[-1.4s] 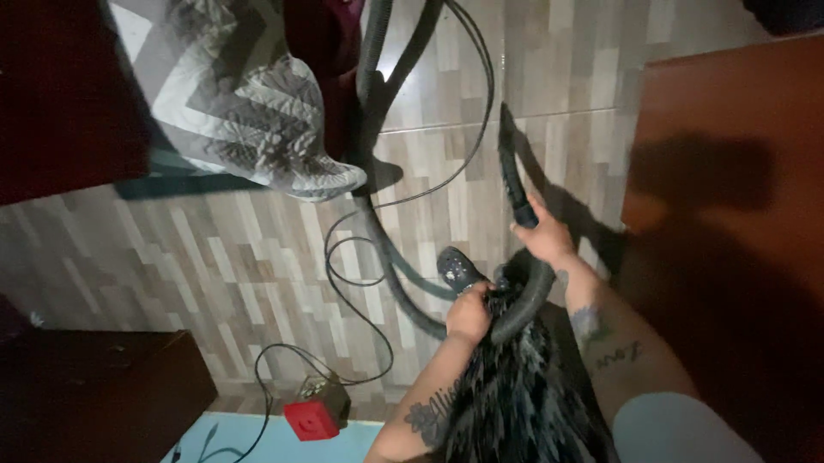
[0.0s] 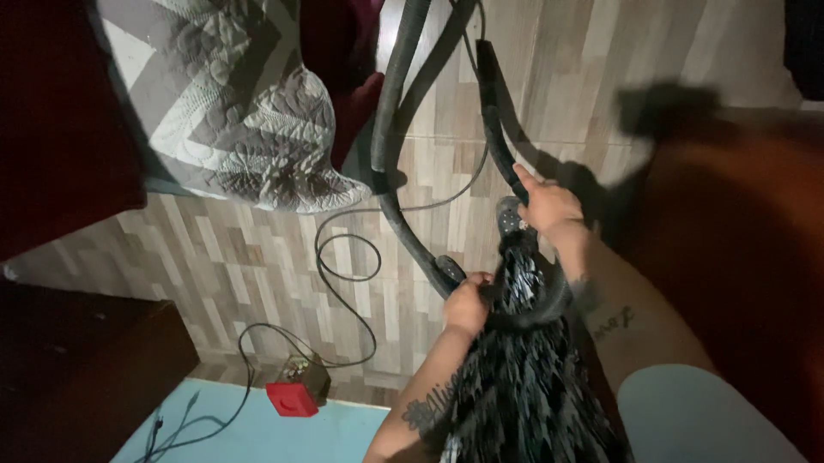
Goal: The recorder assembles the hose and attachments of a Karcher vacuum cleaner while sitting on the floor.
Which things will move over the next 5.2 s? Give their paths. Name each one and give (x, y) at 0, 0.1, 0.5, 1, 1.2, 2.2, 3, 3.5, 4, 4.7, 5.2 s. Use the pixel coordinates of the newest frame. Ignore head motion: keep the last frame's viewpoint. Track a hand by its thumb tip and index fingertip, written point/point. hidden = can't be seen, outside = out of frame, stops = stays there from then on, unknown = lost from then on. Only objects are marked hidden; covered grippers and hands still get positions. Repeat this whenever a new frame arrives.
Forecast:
black vacuum hose with crevice nozzle: (507, 168) (502, 162) (500, 185) (461, 129) (463, 114) (462, 245) (449, 228) (528, 257) (731, 188) (320, 67) outside
left hand: (483, 293)/(488, 278) (479, 292)/(487, 277) (474, 294)/(481, 273) (455, 288)/(465, 270) (452, 291)/(461, 274) (432, 313)/(435, 292) (418, 338)/(426, 317) (446, 333)/(452, 322) (511, 261)/(522, 248) (376, 140)/(356, 130) outside/(277, 34)
right hand: (519, 211)/(518, 163) (515, 207)/(513, 158) (519, 231)/(514, 184) (496, 163)/(472, 127) (494, 147)/(472, 106) (475, 278)/(469, 233) (454, 258)/(456, 216) (517, 305)/(549, 253) (680, 255)/(777, 158) (423, 249)/(415, 124) outside

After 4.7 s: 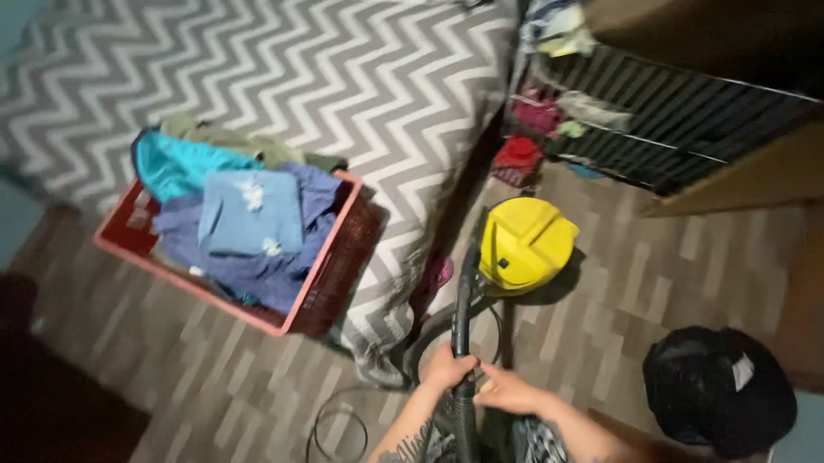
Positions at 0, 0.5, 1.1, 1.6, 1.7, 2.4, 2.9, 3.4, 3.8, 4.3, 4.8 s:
black vacuum hose with crevice nozzle: (461, 329) (459, 289) outside outside outside outside outside outside outside outside outside
yellow Karcher vacuum cleaner: (528, 244) (518, 236) (514, 241) (529, 241) (521, 243) (483, 293) (458, 349) (416, 424) outside outside outside
left hand: (475, 357)/(461, 351) (480, 317)/(461, 321) outside outside outside outside outside outside outside outside outside
right hand: (476, 400)/(480, 357) (537, 252)/(531, 240) (535, 247)/(532, 238) (549, 248)/(544, 237) (546, 249)/(541, 238) (516, 304)/(506, 286) (488, 364)/(479, 344) (423, 457)/(420, 423) outside outside (219, 462)/outside

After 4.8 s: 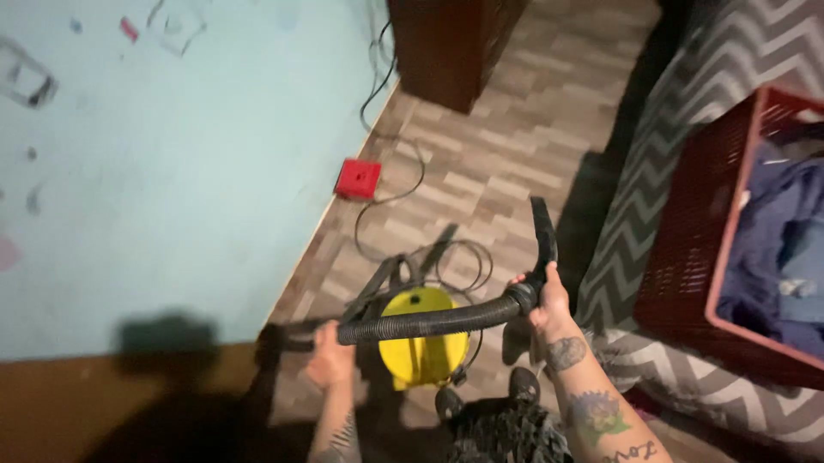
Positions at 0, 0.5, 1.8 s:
black vacuum hose with crevice nozzle: (521, 297) (644, 177) (675, 23)
left hand: (349, 333)/(334, 323) (368, 94)/(372, 60) (568, 26)/(574, 15)
right hand: (554, 260)/(530, 274) (650, 175)/(631, 180) (695, 1)/(677, 15)

